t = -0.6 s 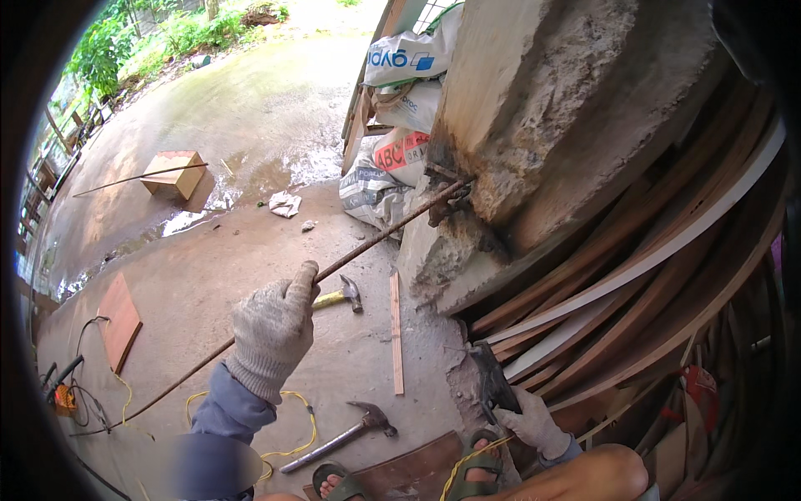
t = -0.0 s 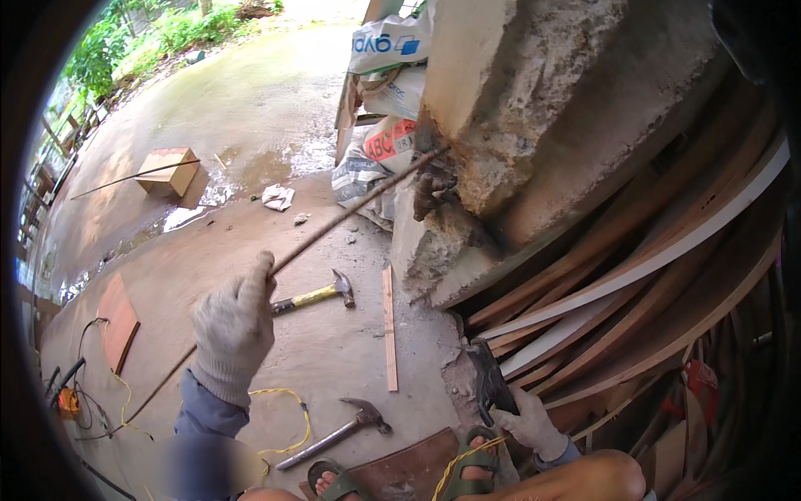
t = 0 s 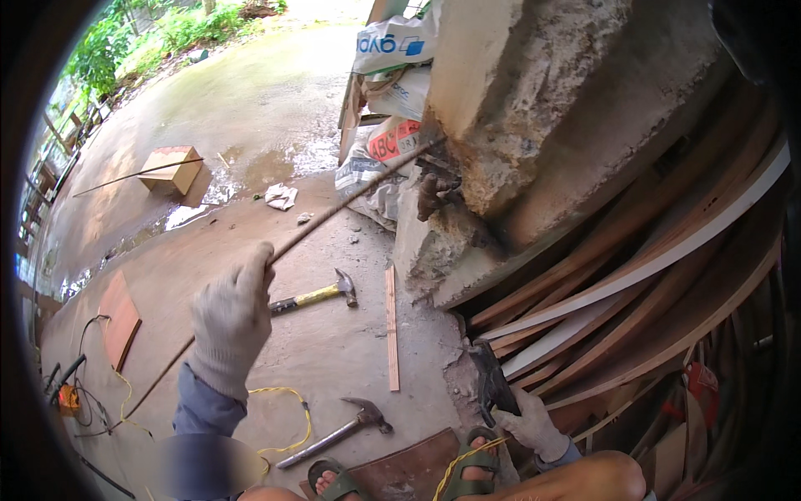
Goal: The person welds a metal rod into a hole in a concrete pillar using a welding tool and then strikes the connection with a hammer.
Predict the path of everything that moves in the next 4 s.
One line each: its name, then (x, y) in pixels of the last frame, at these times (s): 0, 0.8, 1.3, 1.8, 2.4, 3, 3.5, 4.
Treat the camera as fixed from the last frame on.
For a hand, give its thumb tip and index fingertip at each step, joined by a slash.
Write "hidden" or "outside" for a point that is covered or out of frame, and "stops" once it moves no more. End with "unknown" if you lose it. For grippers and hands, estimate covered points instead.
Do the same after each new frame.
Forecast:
long rusty metal rod: (273, 259) (333, 262) (316, 259) (292, 281) (262, 285) (301, 267) (328, 258) (332, 264)
black welding electrode holder: (493, 382) (501, 378) (501, 383) (511, 363) (514, 365) (516, 367) (564, 368) (576, 384)
left hand: (273, 276)/(276, 248) (323, 266)/(325, 245) (313, 275)/(318, 246) (324, 274)/(327, 252) (323, 255)/(320, 249) (298, 279)/(292, 247) (316, 261)/(318, 242) (322, 269)/(324, 256)
right hand: (489, 410)/(495, 396) (498, 407)/(503, 396) (498, 416)/(502, 401) (507, 397)/(505, 382) (476, 387)/(476, 366) (509, 398)/(514, 377) (552, 401)/(557, 376) (559, 419)/(567, 395)

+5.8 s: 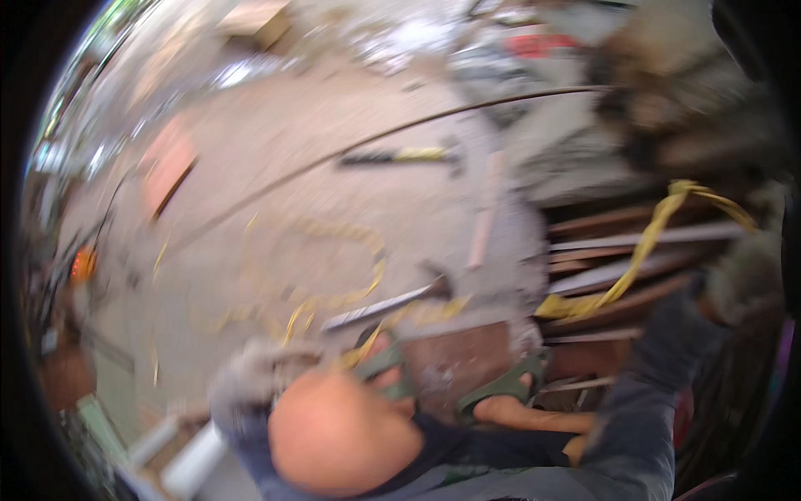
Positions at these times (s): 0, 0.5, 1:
black welding electrode holder: hidden (661, 298) (585, 275)
yellow twisted cable: (307, 307) (378, 262) (389, 312)
left hand: (310, 368)/(315, 347) (364, 310)/(362, 301) (413, 372)/(429, 360)

